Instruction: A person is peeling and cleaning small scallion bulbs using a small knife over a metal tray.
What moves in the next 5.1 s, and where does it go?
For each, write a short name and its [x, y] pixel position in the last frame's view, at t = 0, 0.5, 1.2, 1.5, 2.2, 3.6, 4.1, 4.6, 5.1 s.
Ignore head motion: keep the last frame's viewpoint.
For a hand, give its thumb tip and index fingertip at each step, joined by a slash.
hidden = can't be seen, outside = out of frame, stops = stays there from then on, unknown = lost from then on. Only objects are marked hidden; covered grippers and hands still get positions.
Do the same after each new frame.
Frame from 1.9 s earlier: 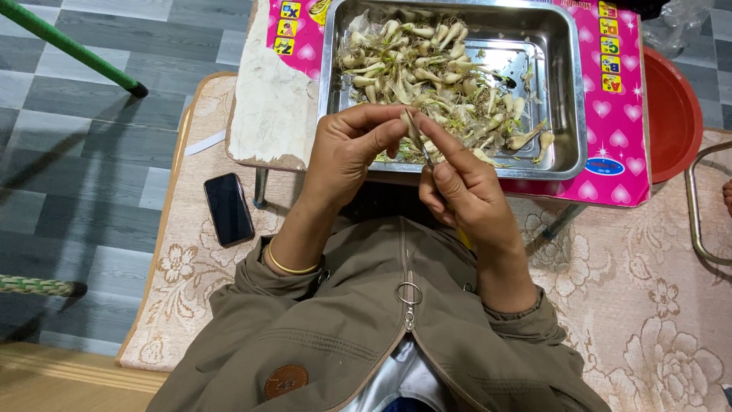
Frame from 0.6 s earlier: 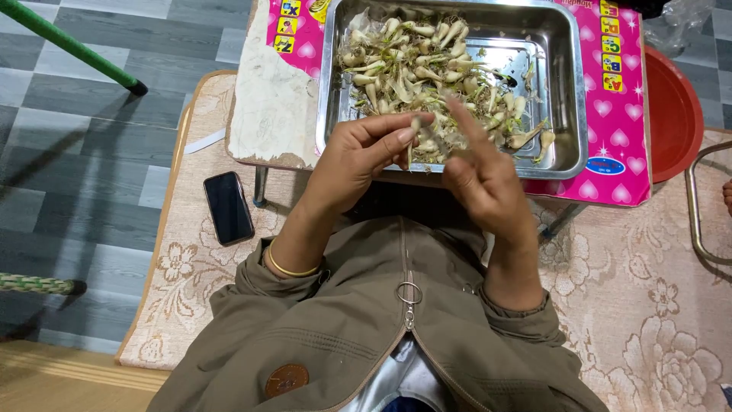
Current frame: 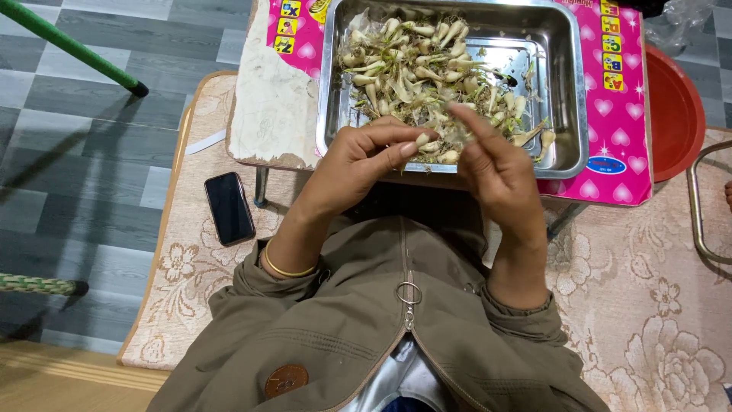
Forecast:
small knife with yellow handle: [467, 151] [455, 159] [446, 153] [478, 143] [425, 158] [433, 163] [428, 166] [433, 158] [480, 145]
small white scallion bulb: [421, 141] [419, 133] [418, 130] [418, 124] [411, 133] [413, 127] [412, 131] [413, 137] [388, 109]
left hand: [417, 149]/[432, 129] [411, 137]/[426, 119] [425, 139]/[423, 127] [418, 130]/[419, 112] [404, 131]/[405, 131] [411, 131]/[411, 115] [413, 136]/[408, 127] [413, 136]/[406, 136] [380, 111]/[389, 94]
right hand: [469, 147]/[451, 108] [452, 170]/[444, 114] [448, 155]/[433, 120] [479, 128]/[458, 136] [425, 168]/[416, 120] [433, 171]/[423, 124] [429, 176]/[418, 131] [437, 163]/[431, 124] [489, 124]/[478, 104]

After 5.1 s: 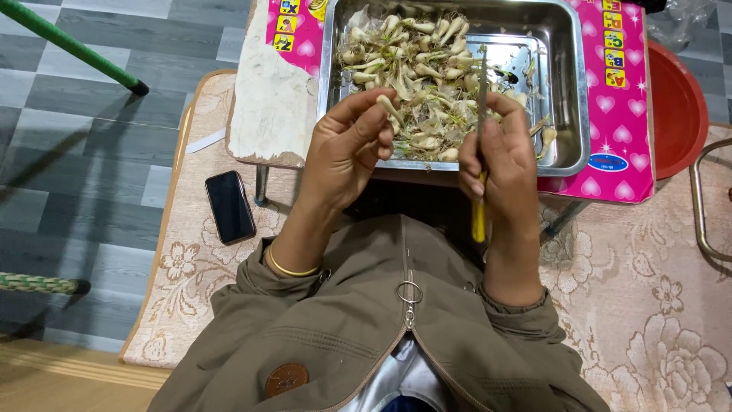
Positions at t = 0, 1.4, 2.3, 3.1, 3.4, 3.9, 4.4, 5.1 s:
small knife with yellow handle: [480, 143] [445, 162] [432, 161] [458, 148] [483, 156] [476, 148] [496, 144] [651, 184]
small white scallion bulb: [388, 108] [406, 120] [409, 124] [409, 120] [409, 118] [423, 117] [460, 122] hidden
left hand: [379, 110]/[389, 93] [403, 123]/[387, 93] [409, 126]/[411, 125] [421, 138]/[421, 136] [404, 122]/[413, 103] [417, 116]/[419, 105] [448, 118]/[445, 93] [389, 129]/[389, 121]
right hand: [489, 122]/[478, 102] [453, 159]/[442, 114] [434, 162]/[426, 111] [445, 108]/[441, 72] [474, 110]/[495, 62] [448, 117]/[448, 107] [473, 126]/[462, 126] [703, 95]/[688, 113]

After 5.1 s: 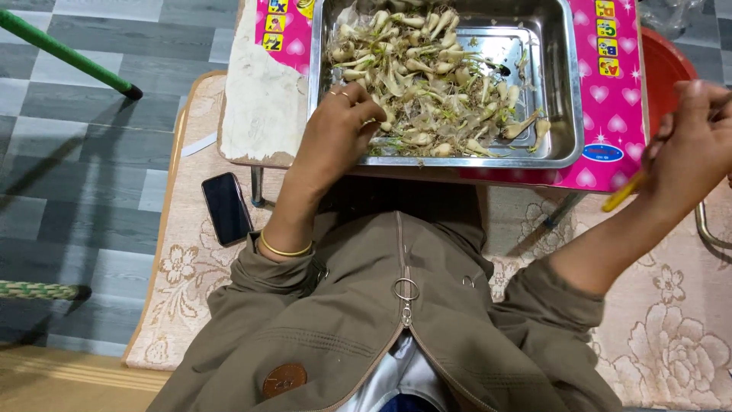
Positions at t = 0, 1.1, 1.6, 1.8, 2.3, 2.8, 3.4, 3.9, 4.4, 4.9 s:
small knife with yellow handle: [646, 174] [411, 141] [462, 139] [433, 145] [446, 136] [407, 142] [455, 127] [415, 140] [421, 149] [425, 132]
small white scallion bulb: [385, 119] [383, 110] [390, 105] [396, 108] [380, 96] [389, 125] [394, 112] [396, 120] [397, 126] [404, 120]
left hand: [381, 126]/[381, 118] [385, 112]/[390, 106] [383, 108]/[389, 98] [387, 107]/[394, 91] [385, 103]/[384, 86] [387, 121]/[391, 114] [401, 123]/[391, 106] [394, 125]/[397, 110] [399, 127]/[399, 115] [403, 126]/[402, 116]
right hand: [697, 82]/[682, 101] [410, 146]/[415, 90] [457, 114]/[449, 78] [433, 134]/[417, 99] [441, 128]/[436, 101] [408, 150]/[400, 107] [451, 119]/[451, 105] [413, 150]/[402, 107] [424, 153]/[415, 103] [425, 124]/[416, 87]

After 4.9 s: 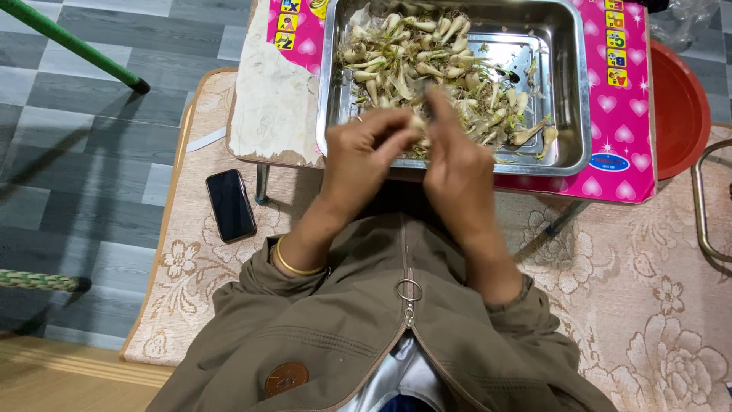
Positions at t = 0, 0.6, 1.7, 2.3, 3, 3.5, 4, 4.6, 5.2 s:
small knife with yellow handle: [437, 135] [467, 129] [466, 147] [455, 151] [427, 147] [491, 140] [432, 162] [438, 152] [433, 161]
small white scallion bulb: [416, 122] [408, 110] [413, 121] [407, 121] [409, 123] [408, 127] [408, 126] [417, 139] [407, 122]
left hand: [415, 128]/[414, 118] [403, 119]/[407, 101] [416, 130]/[418, 115] [409, 129]/[408, 109] [410, 129]/[409, 120] [420, 137]/[403, 116] [404, 137]/[404, 115] [410, 142]/[411, 121] [403, 132]/[405, 106]
right hand: [437, 126]/[430, 90] [461, 120]/[461, 85] [462, 125]/[453, 97] [453, 146]/[447, 100] [430, 148]/[421, 107] [493, 116]/[486, 111] [431, 168]/[416, 118] [441, 149]/[428, 117] [437, 168]/[432, 115]

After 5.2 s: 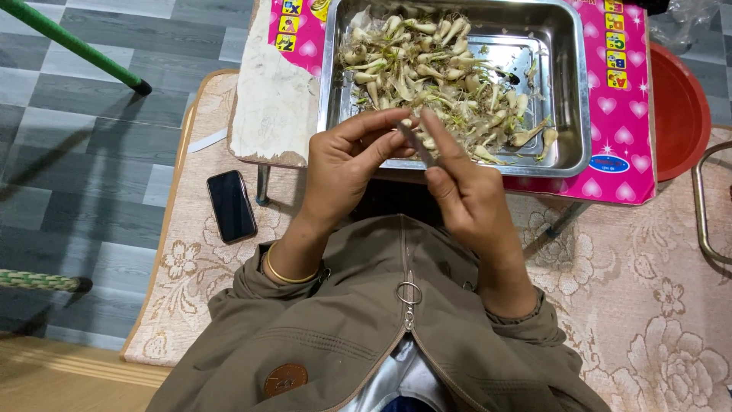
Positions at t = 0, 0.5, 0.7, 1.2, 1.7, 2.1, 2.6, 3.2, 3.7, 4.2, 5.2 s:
small knife with yellow handle: [431, 164] [427, 160] [428, 158] [496, 155] [474, 161] [435, 173] [438, 164] [426, 173] [415, 165] [489, 155] [439, 180]
small white scallion bulb: [406, 125] [409, 131] [411, 133] [410, 129] [405, 132] [408, 137] [410, 136] [406, 134] [399, 127] [393, 120] [404, 146]
left hand: [401, 134]/[403, 109] [405, 140]/[406, 121] [404, 139]/[403, 120] [405, 141]/[413, 103] [409, 143]/[409, 109] [408, 151]/[407, 121] [411, 147]/[403, 129] [406, 139]/[401, 123] [402, 137]/[395, 130] [394, 126]/[397, 104] [398, 147]/[404, 129]
right hand: [435, 171]/[430, 118] [425, 165]/[414, 124] [427, 160]/[416, 123] [492, 116]/[517, 68] [468, 144]/[459, 114] [436, 181]/[420, 133] [441, 169]/[428, 130] [429, 182]/[418, 132] [419, 170]/[409, 129] [484, 120]/[467, 118] [446, 181]/[421, 136]

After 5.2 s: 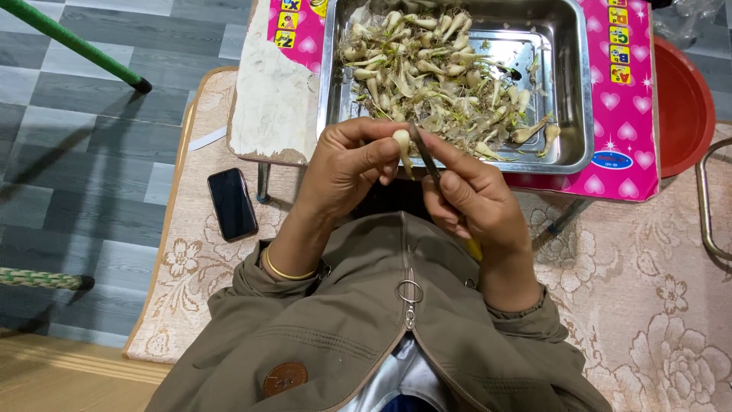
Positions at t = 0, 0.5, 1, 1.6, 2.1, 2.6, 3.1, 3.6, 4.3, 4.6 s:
small knife with yellow handle: [437, 179] [437, 179] [445, 177] [478, 158] [449, 172] [464, 160] [459, 164] [442, 160] [426, 161] [423, 155]
small white scallion bulb: [403, 144] [404, 148] [401, 148] [401, 144] [406, 149] [409, 136] [403, 122] [409, 127] [405, 128] [400, 131]
left hand: [396, 145]/[402, 127] [401, 151]/[405, 131] [396, 148]/[403, 130] [394, 138]/[407, 116] [397, 140]/[410, 108] [397, 131]/[408, 111] [405, 133]/[400, 100] [405, 135]/[404, 115] [401, 135]/[403, 119] [399, 129]/[403, 120]
right hand: [444, 179]/[419, 134] [445, 181]/[417, 138] [452, 181]/[426, 137] [476, 134]/[459, 100] [443, 178]/[431, 114] [469, 136]/[445, 103] [460, 154]/[449, 101] [445, 155]/[428, 116] [427, 165]/[423, 113] [419, 159]/[417, 110]

